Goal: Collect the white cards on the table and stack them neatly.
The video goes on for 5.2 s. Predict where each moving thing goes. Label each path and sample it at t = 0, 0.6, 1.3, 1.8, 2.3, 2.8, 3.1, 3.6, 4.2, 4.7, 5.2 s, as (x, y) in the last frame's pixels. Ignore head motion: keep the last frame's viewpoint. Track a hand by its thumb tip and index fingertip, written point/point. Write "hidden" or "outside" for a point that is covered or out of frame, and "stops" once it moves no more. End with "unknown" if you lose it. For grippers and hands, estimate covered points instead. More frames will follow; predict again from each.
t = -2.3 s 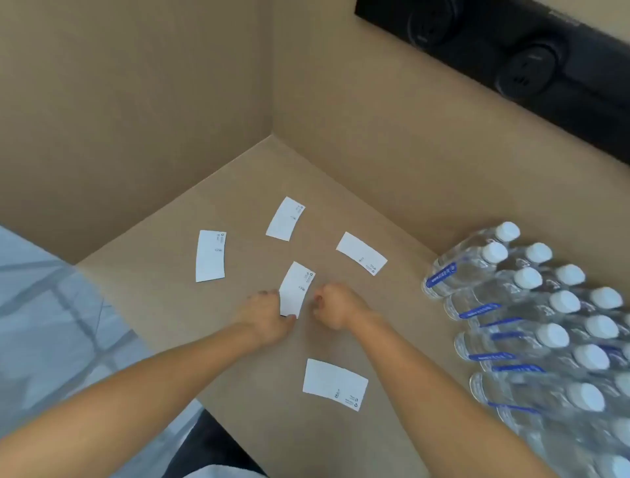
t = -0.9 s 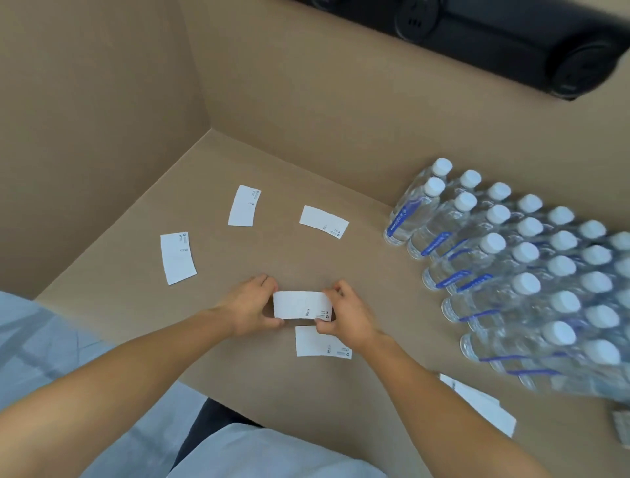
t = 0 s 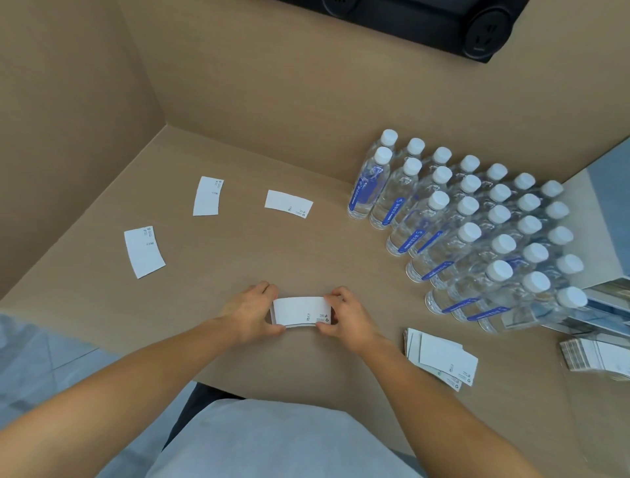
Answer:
white card: (301, 310) (298, 313) (287, 312) (287, 312) (287, 312) (287, 312) (287, 312) (287, 312) hidden hidden hidden
white card: (288, 203) (288, 203) (288, 203) (288, 203) (287, 202) (287, 225) (285, 268) (288, 295) (288, 307) (287, 309) (282, 306)
left hand: (284, 327)/(273, 302) (268, 310)/(263, 308) (258, 292)/(259, 292) (262, 214)/(268, 211) (262, 201)/(271, 198) (261, 227)/(268, 220) (267, 272)/(264, 262) (255, 298)/(266, 284) (266, 309)/(271, 302) (264, 315)/(269, 299) (160, 279)/(169, 256)
right hand: (318, 324)/(324, 307) (324, 313)/(327, 314) (326, 305)/(319, 302) (314, 229)/(313, 229) (306, 215)/(302, 208) (306, 239)/(306, 222) (307, 283)/(305, 266) (310, 310)/(312, 284) (307, 324)/(307, 305) (304, 329)/(307, 309) (200, 286)/(213, 267)

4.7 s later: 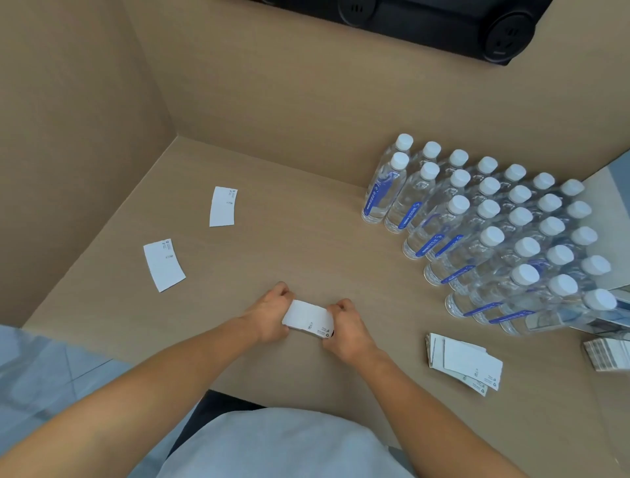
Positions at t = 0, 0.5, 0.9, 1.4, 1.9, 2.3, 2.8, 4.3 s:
white card: (163, 264) (163, 264) (174, 268) (169, 271) (171, 285) (247, 285) (319, 313) hidden
left hand: (285, 324)/(289, 308) (181, 292)/(188, 269) (116, 284)/(125, 270) (144, 285)/(140, 271) (136, 291)/(144, 270) (217, 289)/(229, 266) (294, 317)/(305, 295) (203, 236)/(205, 224)
right hand: (326, 337)/(328, 317) (222, 297)/(232, 278) (165, 280)/(178, 266) (145, 285)/(143, 285) (178, 285)/(177, 272) (253, 299)/(259, 279) (330, 332)/(339, 314) (239, 249)/(245, 235)

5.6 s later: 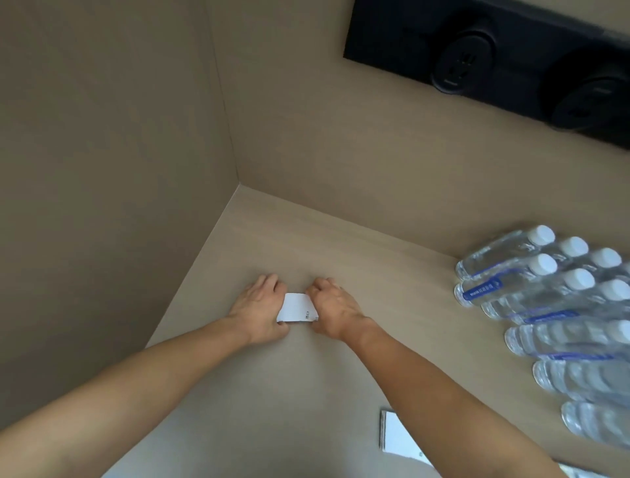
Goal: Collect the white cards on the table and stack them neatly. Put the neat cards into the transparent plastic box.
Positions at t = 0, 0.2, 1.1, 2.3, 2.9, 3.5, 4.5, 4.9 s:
white card: (297, 307) (312, 334) (449, 451) (416, 438) (416, 439) (427, 452) (421, 444) (418, 449)
left hand: (283, 319)/(281, 297) (298, 348)/(297, 319) (432, 469)/(429, 422) (396, 445)/(399, 412) (391, 448)/(400, 413) (393, 412)/(370, 419) (398, 463)/(402, 424) (393, 454)/(394, 428)
right hand: (315, 317)/(311, 295) (329, 351)/(326, 322) (463, 476)/(461, 432) (437, 458)/(428, 423) (436, 458)/(429, 415) (468, 450)/(470, 447) outside/(437, 435) outside/(442, 455)

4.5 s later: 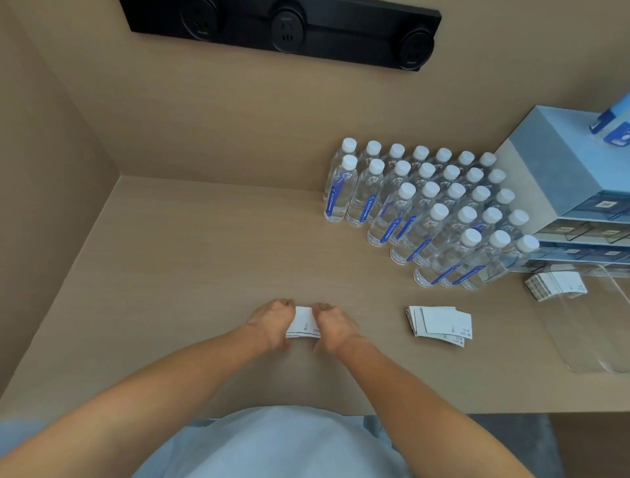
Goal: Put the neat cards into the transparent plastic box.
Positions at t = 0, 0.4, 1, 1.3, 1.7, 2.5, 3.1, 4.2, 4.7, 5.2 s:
white card: (303, 321) (301, 326) (299, 329) (299, 332) (317, 323) (451, 313) (450, 318) (442, 324) (452, 324) (442, 325)
pile of white cards: (440, 324) (440, 324) (440, 324) (440, 324) (440, 324) (440, 324) (448, 337) (451, 340) (454, 341) hidden
left hand: (286, 339)/(286, 313) (282, 336)/(283, 319) (282, 335)/(284, 318) (282, 335)/(285, 321) (298, 333)/(301, 313) (441, 326)/(432, 301) (444, 329)/(430, 308) (425, 300)/(424, 308) (449, 344)/(435, 317) (433, 338)/(427, 321)
right hand: (320, 344)/(316, 313) (328, 333)/(320, 324) (319, 342)/(312, 318) (321, 339)/(316, 324) (337, 336)/(333, 321) (474, 328)/(465, 310) (472, 331)/(463, 315) (462, 309)/(459, 320) (471, 345)/(459, 312) (463, 339)/(451, 315)

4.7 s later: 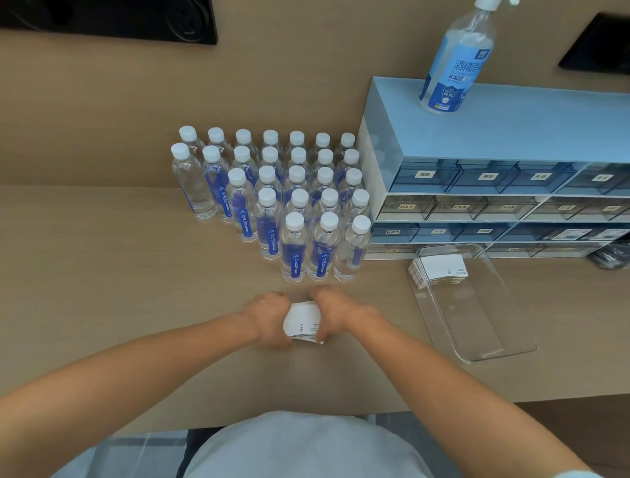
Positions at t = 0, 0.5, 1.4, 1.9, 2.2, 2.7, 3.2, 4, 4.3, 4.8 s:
white card: (302, 319) (297, 321) (299, 324) (293, 324) (297, 324) (299, 326) (300, 328) (477, 288) (480, 299) (470, 302)
left hand: (292, 341)/(286, 312) (283, 335)/(282, 317) (295, 354)/(284, 316) (269, 285)/(279, 318) (289, 307)/(265, 309) (282, 345)/(282, 322) (278, 333)/(284, 317) (449, 299)/(451, 279) (462, 316)/(454, 293) (450, 319)/(444, 301)
right hand: (317, 341)/(316, 305) (318, 335)/(310, 309) (315, 352)/(311, 311) (313, 306)/(317, 316) (312, 297)/(324, 311) (322, 352)/(314, 316) (320, 345)/(315, 319) (495, 309)/(489, 282) (497, 317)/(485, 293) (489, 314)/(475, 294)

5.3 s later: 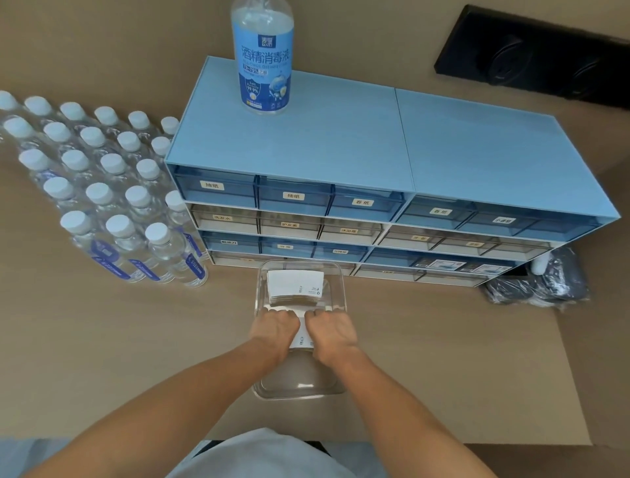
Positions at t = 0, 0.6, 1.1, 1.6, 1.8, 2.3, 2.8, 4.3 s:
white card: (302, 330) (304, 333) (301, 354) (301, 354) (301, 354) (304, 352) (295, 343) (294, 337)
left hand: (273, 337)/(283, 319) (279, 348)/(284, 309) (291, 344)/(284, 307) (302, 409)/(280, 377) (293, 449)/(270, 410) (287, 389)/(283, 362) (285, 363)/(288, 323) (277, 339)/(282, 319)
right hand: (322, 338)/(314, 319) (309, 364)/(314, 316) (328, 345)/(335, 330) (385, 435)/(392, 386) (386, 468)/(394, 421) (332, 397)/(324, 367) (312, 365)/(305, 330) (322, 340)/(310, 320)

